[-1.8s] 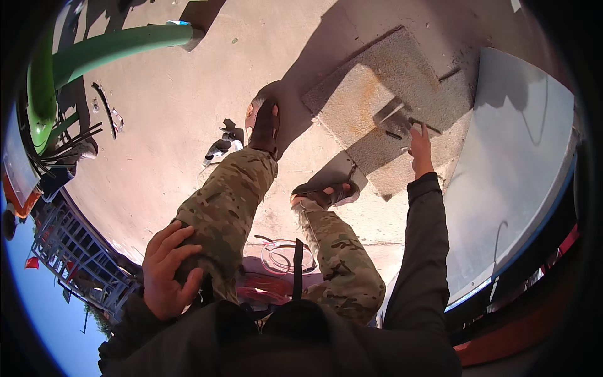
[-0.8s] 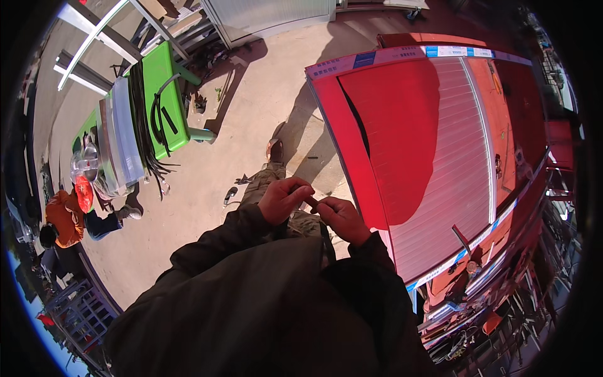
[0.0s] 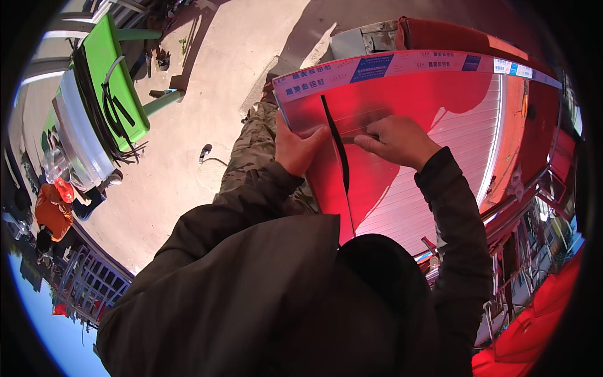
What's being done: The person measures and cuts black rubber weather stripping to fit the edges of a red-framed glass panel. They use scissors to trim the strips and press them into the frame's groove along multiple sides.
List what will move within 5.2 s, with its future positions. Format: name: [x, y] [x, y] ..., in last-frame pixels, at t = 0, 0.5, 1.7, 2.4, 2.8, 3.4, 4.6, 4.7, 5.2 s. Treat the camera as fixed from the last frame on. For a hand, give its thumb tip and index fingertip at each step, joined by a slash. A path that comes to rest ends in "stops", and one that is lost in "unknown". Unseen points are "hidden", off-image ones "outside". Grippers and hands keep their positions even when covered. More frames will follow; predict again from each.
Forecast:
flat brown metal bar tool: [358, 140] [353, 142] [347, 122] [342, 112] [342, 104] [338, 101] [355, 170] [353, 172] [353, 180]
black rubber seal strip: [341, 156] [340, 157] [343, 159] [344, 160] [345, 162] [345, 165] [337, 167] stops
left hand: [328, 127]/[303, 104] [323, 127]/[308, 109] [299, 91]/[311, 88] [299, 92]/[312, 88] [299, 92]/[311, 88] [296, 86]/[311, 85] [330, 154]/[311, 132] [323, 146]/[322, 138] [323, 147]/[322, 138]
right hand: [358, 141]/[377, 145] [356, 145]/[378, 143] [353, 124]/[377, 125] [347, 114]/[371, 113] [346, 106]/[364, 105] [345, 102]/[365, 103] [358, 170]/[379, 170] [356, 173]/[377, 173] [356, 181]/[379, 179]

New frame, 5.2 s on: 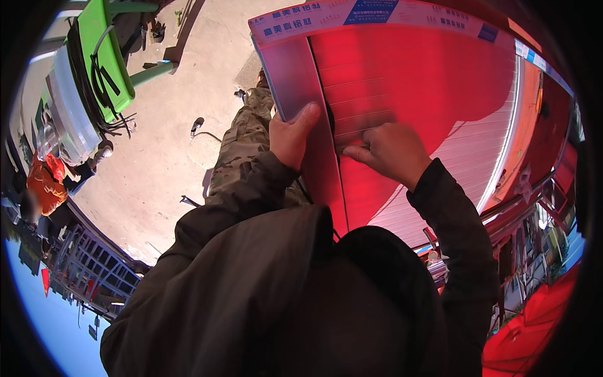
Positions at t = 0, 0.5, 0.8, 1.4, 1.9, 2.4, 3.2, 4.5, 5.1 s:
flat brown metal bar tool: [348, 151] [349, 160] [348, 128] [343, 115] [342, 104] [357, 216] [366, 261] [397, 237] [397, 237]
black rubber seal strip: [335, 143] [337, 146] [335, 132] [337, 129] [318, 140] stops
left hand: [313, 108]/[313, 99] [314, 108]/[315, 100] [315, 107]/[315, 99] [318, 110]/[318, 101] [312, 105]/[312, 98] [300, 89]/[298, 85] [326, 245]/[348, 245] [327, 234]/[343, 231] [416, 217]/[418, 209]
right hand: [352, 153]/[379, 152] [354, 164]/[380, 164] [350, 131]/[377, 132] [348, 120]/[377, 121] [341, 104]/[370, 116] [351, 215]/[367, 224] [359, 261]/[360, 256] [422, 223]/[431, 220] [408, 231]/[409, 222]

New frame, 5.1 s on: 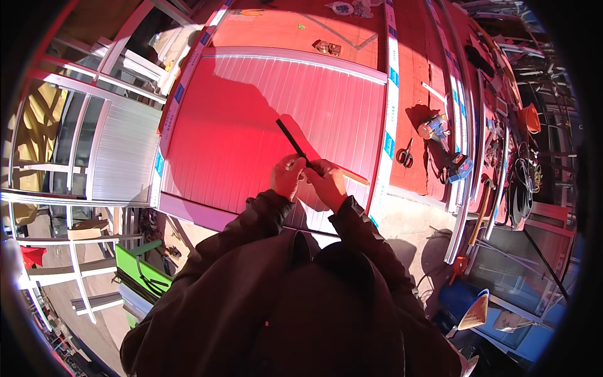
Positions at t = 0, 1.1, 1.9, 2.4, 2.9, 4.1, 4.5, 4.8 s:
black-handled scissors: [405, 155] [406, 154] [414, 181] [415, 181] [421, 153] stops
short black rubber strip: [297, 147] [327, 157] [403, 148] [405, 152] [358, 140] [400, 133] [368, 103] [370, 103]
left hand: [298, 159]/[301, 155] [351, 162]/[351, 156] [399, 154]/[398, 148] [404, 160]/[403, 154] [350, 179]/[361, 179] [391, 138]/[392, 132] [371, 107]/[369, 100] [372, 106]/[369, 99]
right hand: [305, 171]/[304, 167] [393, 162]/[399, 168] [407, 186]/[393, 187] [409, 185]/[397, 191] [406, 162]/[410, 159] [411, 148]/[411, 146] [370, 133]/[382, 115] [365, 129]/[379, 113]

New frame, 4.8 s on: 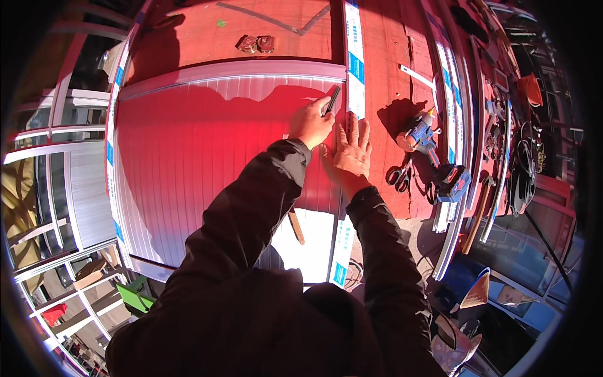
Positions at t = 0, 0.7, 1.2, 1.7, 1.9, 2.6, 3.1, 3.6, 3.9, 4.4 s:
short black rubber strip: [327, 110] [337, 100] [330, 115] [317, 147] [327, 149] [337, 153] [335, 141] stops
left hand: [332, 113]/[328, 101] [340, 104]/[343, 88] [339, 100]/[342, 89] [327, 125]/[338, 119] [321, 162]/[326, 159] [335, 192]/[333, 188] [289, 204]/[288, 197] [187, 276]/[179, 273] [186, 296]/[180, 294] [191, 317]/[193, 317]

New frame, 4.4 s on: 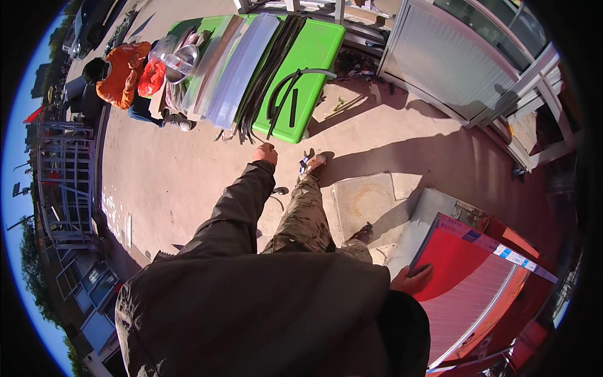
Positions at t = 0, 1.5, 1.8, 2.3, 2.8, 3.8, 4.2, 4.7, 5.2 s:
black-handled scissors: outside outside outside outside outside outside outside [431, 372] [491, 315]
long black rubber strip: hidden [417, 262] [433, 258] [468, 276] [498, 307] [459, 310] [448, 330] [454, 330] [505, 271]
left hand: [273, 149]/[270, 146] [459, 194]/[457, 201] [494, 224]/[491, 228] [535, 254]/[534, 253] [526, 291]/[526, 298] [464, 317]/[460, 314] [447, 338]/[442, 336] [454, 343]/[452, 339] [503, 282]/[500, 277]
right hand: [409, 269]/[432, 265] [387, 301]/[379, 296] [343, 297]/[337, 295] [364, 290]/[355, 290] [375, 287]/[365, 287] [370, 370]/[367, 371] [364, 369]/[356, 368] [418, 358]/[421, 348] [469, 299]/[469, 296]

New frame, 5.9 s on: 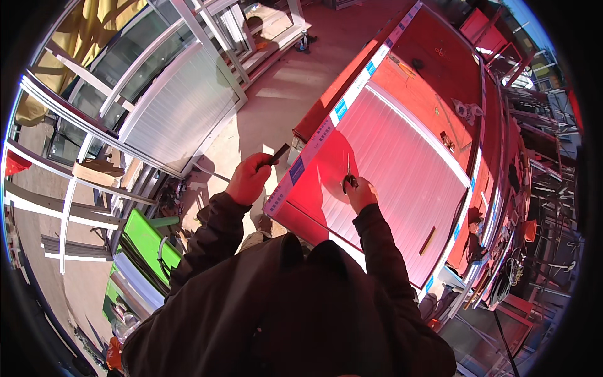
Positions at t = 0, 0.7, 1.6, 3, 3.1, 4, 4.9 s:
black-handled scissors: [350, 177] [377, 182] [377, 182] [373, 187] [374, 187] [310, 222] [307, 219]
long black rubber strip: [269, 161] [361, 129] [349, 125] [303, 151] [294, 173] [306, 182] [305, 180]
left hand: [267, 167]/[274, 160] [367, 125]/[362, 122] [348, 121]/[353, 110] [274, 181]/[275, 189] [272, 199]/[273, 209] [284, 211]/[288, 214] [280, 208]/[284, 211]
right hand: [344, 184]/[352, 186] [363, 139]/[355, 137] [362, 102]/[363, 93] [365, 196]/[372, 199] [366, 192]/[375, 197] [308, 229]/[309, 235] [312, 228]/[316, 227]

